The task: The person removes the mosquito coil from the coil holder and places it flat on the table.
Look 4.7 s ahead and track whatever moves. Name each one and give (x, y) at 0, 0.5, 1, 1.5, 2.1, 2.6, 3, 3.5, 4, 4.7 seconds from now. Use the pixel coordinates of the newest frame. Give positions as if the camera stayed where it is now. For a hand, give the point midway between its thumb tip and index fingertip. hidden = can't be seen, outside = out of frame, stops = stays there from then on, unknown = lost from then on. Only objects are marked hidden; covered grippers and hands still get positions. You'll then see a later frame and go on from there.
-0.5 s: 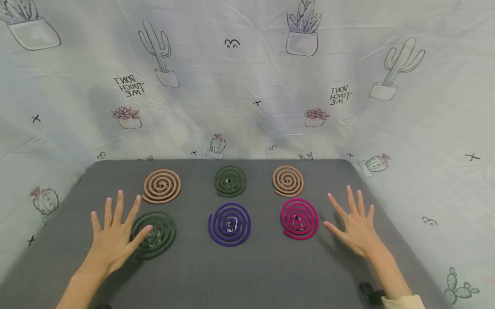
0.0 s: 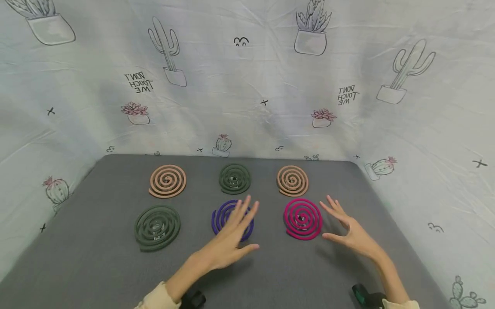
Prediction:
pink mosquito coil: (302, 219) (302, 219) (303, 220) (305, 220) (307, 219) (308, 218) (311, 218) (310, 217) (315, 217) (326, 217)
left hand: (256, 225) (289, 221) (287, 220) (289, 217) (290, 214) (291, 214) (293, 214) (293, 215) (298, 215) (310, 218)
right hand: (319, 221) (317, 220) (310, 219) (314, 219) (319, 219) (320, 219) (323, 219) (323, 218) (325, 218) (341, 220)

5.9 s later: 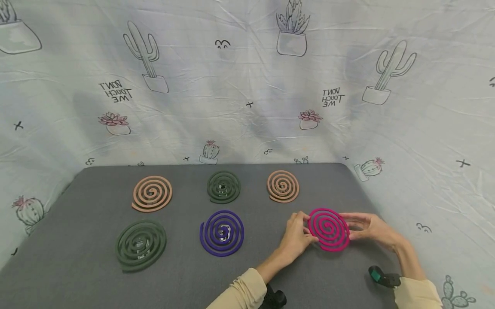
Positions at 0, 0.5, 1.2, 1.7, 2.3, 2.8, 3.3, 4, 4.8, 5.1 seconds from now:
pink mosquito coil: (329, 229) (327, 233) (328, 237) (328, 238) stops
left hand: (313, 232) (312, 234) (313, 237) (313, 240) (312, 241) (312, 242) (311, 244) (311, 243) (312, 236) (298, 200)
right hand: (342, 228) (340, 231) (340, 235) (341, 237) (339, 238) (340, 238) (339, 239) (339, 239) (341, 232) (341, 211)

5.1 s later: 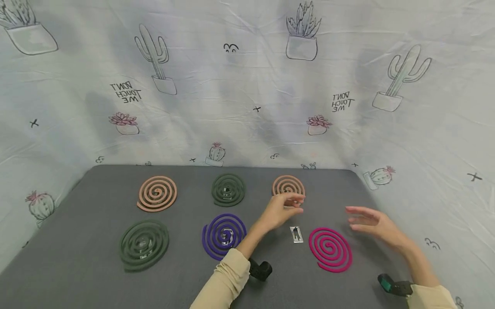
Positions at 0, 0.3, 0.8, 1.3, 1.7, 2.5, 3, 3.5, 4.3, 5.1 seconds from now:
tan mosquito coil: (288, 191) (288, 191) (288, 191) (288, 191) (288, 192) (288, 191) (291, 189) (291, 188) (296, 184) (305, 186)
left hand: (303, 207) (287, 185) (274, 184) (273, 188) (272, 189) (273, 189) (274, 187) (275, 186) (279, 183) (289, 185)
right hand: (347, 220) (327, 205) (306, 194) (301, 192) (300, 193) (301, 192) (304, 191) (304, 190) (309, 186) (317, 189)

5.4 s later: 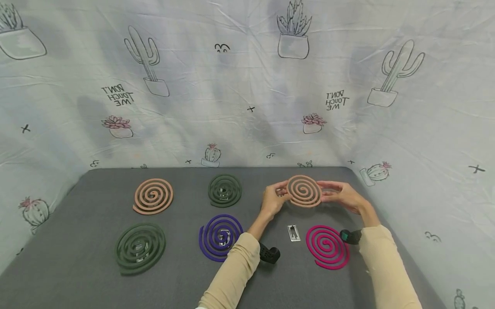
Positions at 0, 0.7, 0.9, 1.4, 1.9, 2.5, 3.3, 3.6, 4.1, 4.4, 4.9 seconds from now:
tan mosquito coil: (304, 191) (310, 200) (311, 202) (313, 203) (313, 201) (312, 200) (312, 202) stops
left hand: (289, 189) (294, 200) (295, 202) stops
right hand: (318, 193) (323, 200) (324, 202) (325, 204) (326, 201) (326, 201) (326, 205) (327, 205) (326, 203) (327, 204) (332, 199)

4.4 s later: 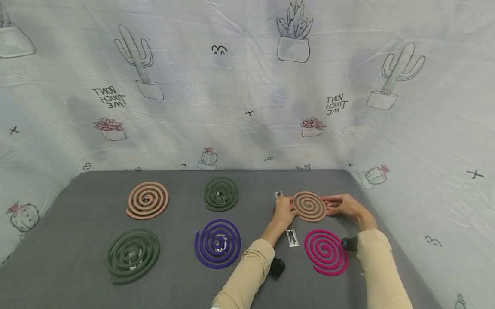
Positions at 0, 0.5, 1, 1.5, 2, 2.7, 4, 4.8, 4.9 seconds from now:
purple mosquito coil: (218, 244) (218, 244) (218, 244) (218, 244) (218, 244) (218, 244) (219, 242) (228, 245) (230, 245)
right hand: (324, 208) (330, 205) (323, 210) (283, 249) (246, 264) (233, 257) (231, 249) (240, 252) (243, 252)

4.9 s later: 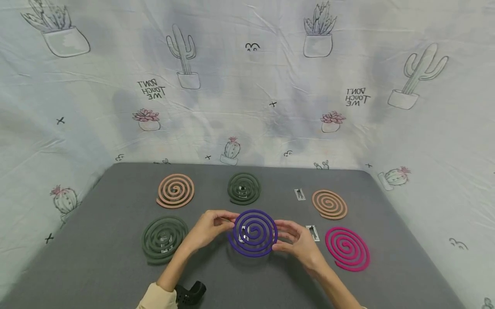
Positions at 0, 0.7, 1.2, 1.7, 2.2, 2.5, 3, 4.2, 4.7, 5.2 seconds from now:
purple mosquito coil: (254, 233) (265, 238) (271, 239) (275, 235) (283, 235) (284, 235) (281, 237) (279, 240) stops
left hand: (234, 224) (245, 230) (251, 233) (256, 232) (263, 234) (263, 234) (263, 234) (263, 239) stops
right hand: (270, 237) (279, 236) (283, 235) (291, 234) (299, 234) (299, 233) (295, 235) (293, 240) stops

